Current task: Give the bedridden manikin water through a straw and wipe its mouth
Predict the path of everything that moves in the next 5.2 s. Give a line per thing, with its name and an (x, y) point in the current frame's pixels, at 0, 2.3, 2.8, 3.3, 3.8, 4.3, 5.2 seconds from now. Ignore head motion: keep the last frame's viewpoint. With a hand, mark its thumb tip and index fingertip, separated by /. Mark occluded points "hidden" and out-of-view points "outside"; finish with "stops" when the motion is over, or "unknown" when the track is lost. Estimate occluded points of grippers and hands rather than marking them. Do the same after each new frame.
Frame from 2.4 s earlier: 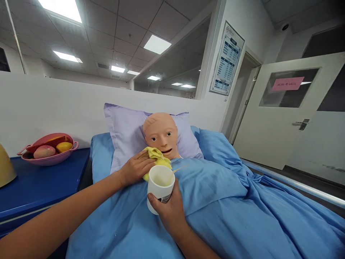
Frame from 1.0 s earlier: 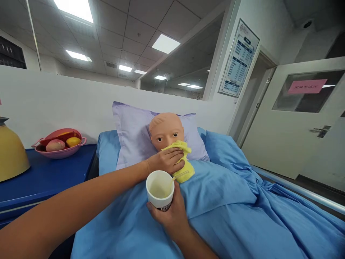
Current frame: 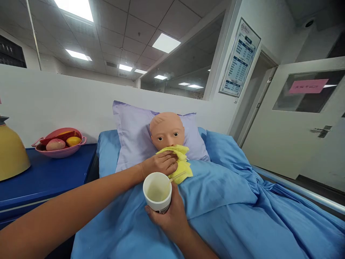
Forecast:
yellow cloth: (180, 163) hidden (165, 144) (168, 166) (182, 166) (155, 161) (131, 180)
white cup with straw: (157, 193) (157, 194) (156, 195) (155, 194) (157, 195) (157, 194) (168, 188)
right hand: (147, 205)/(157, 186) (147, 207)/(156, 184) (146, 208)/(156, 186) (146, 208)/(156, 186) (146, 208)/(157, 186) (147, 207)/(157, 186) (162, 184)/(167, 174)

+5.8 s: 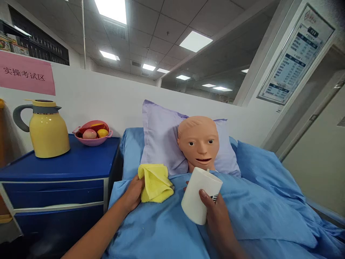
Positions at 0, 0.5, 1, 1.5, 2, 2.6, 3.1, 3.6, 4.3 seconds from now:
right hand: (198, 187)/(195, 180) (198, 185)/(194, 179) (205, 179)/(198, 176) (199, 181)/(197, 178) (199, 181)/(195, 179) (200, 181)/(195, 179) (201, 181)/(197, 178) stops

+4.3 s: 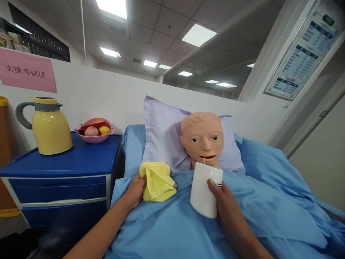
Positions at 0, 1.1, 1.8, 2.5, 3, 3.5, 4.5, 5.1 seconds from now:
yellow cloth: (158, 181) (159, 182) (159, 181) (227, 144) (232, 160) (235, 158) (217, 159) (221, 157)
white cup with straw: (206, 190) (212, 189) (209, 190) (224, 192) (226, 195) (225, 194) (222, 193) (220, 192)
left hand: (154, 175)/(155, 170) (154, 176)/(155, 170) (156, 175)/(156, 170) (222, 150)/(226, 138) (220, 169)/(232, 167) (223, 162)/(238, 163) (209, 172)/(214, 169) (215, 169)/(220, 167)
right hand: (207, 178)/(202, 176) (213, 177)/(207, 175) (210, 180)/(207, 175) (223, 186)/(227, 176) (225, 190)/(230, 179) (223, 187)/(228, 178) (221, 186)/(223, 177) (222, 184)/(223, 177)

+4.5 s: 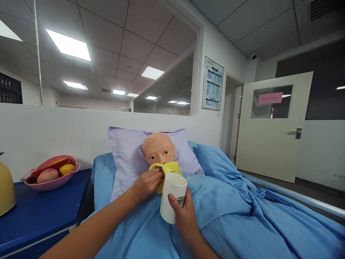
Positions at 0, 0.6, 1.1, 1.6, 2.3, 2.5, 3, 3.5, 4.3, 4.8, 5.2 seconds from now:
yellow cloth: (168, 170) (169, 168) (162, 175) (158, 179) (160, 181) (165, 174) (150, 190) (137, 212) (136, 220) (134, 225) (131, 233)
white cup with straw: (173, 198) (173, 197) (173, 198) (174, 198) (174, 197) (175, 197) (172, 198) (166, 204) (163, 205) stops
left hand: (164, 183)/(167, 179) (167, 179)/(170, 176) (162, 178)/(170, 172) (157, 184)/(164, 177) (159, 181)/(167, 172) (167, 178)/(175, 169) (143, 192)/(148, 180) (133, 206)/(139, 200) (132, 208)/(136, 208) (129, 208)/(135, 208) unknown
right hand: (170, 191)/(174, 184) (171, 190)/(175, 183) (170, 191)/(174, 184) (169, 192)/(174, 183) (171, 190)/(175, 183) (173, 188)/(176, 183) (171, 189)/(174, 184) (163, 197)/(166, 190) (160, 195)/(162, 190) (161, 193)/(162, 190) (162, 192)/(161, 189)

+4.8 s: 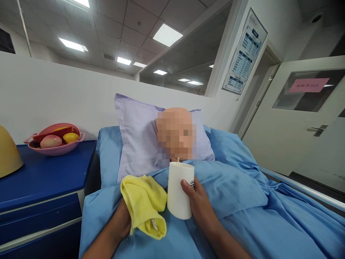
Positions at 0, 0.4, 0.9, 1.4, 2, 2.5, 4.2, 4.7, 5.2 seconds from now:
yellow cloth: (144, 205) (142, 213) (137, 224) (139, 226) (139, 224) hidden (137, 190) (186, 143) (187, 142)
white cup with straw: (181, 191) (181, 191) (183, 189) (185, 187) (180, 190) (183, 189) (186, 191) (198, 185) (195, 184)
right hand: (181, 178)/(177, 173) (181, 177)/(176, 172) (185, 176)/(178, 174) (188, 174)/(180, 171) (180, 179)/(177, 173) (183, 177)/(178, 173) (184, 185)/(185, 175) (203, 175)/(201, 170) (201, 174)/(197, 169)

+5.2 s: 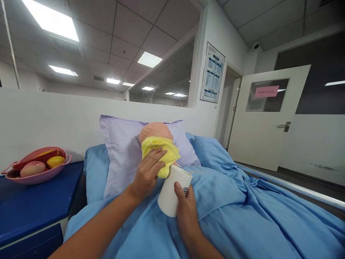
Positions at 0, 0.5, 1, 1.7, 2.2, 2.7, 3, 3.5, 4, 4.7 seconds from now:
yellow cloth: (161, 153) (155, 166) (157, 163) (151, 170) (154, 169) (159, 161) (153, 172) (39, 201) (7, 220) (17, 206)
white cup with straw: (174, 191) (175, 191) (175, 190) (175, 191) (174, 190) (175, 190) (175, 192) (116, 190) (66, 189) (42, 185)
left hand: (158, 167)/(168, 167) (162, 181)/(165, 183) (164, 178)/(164, 178) (153, 180)/(158, 183) (162, 179)/(161, 182) (167, 174)/(166, 175) (153, 180)/(157, 184) (37, 187)/(44, 186) (2, 205)/(5, 201) (12, 196)/(17, 194)

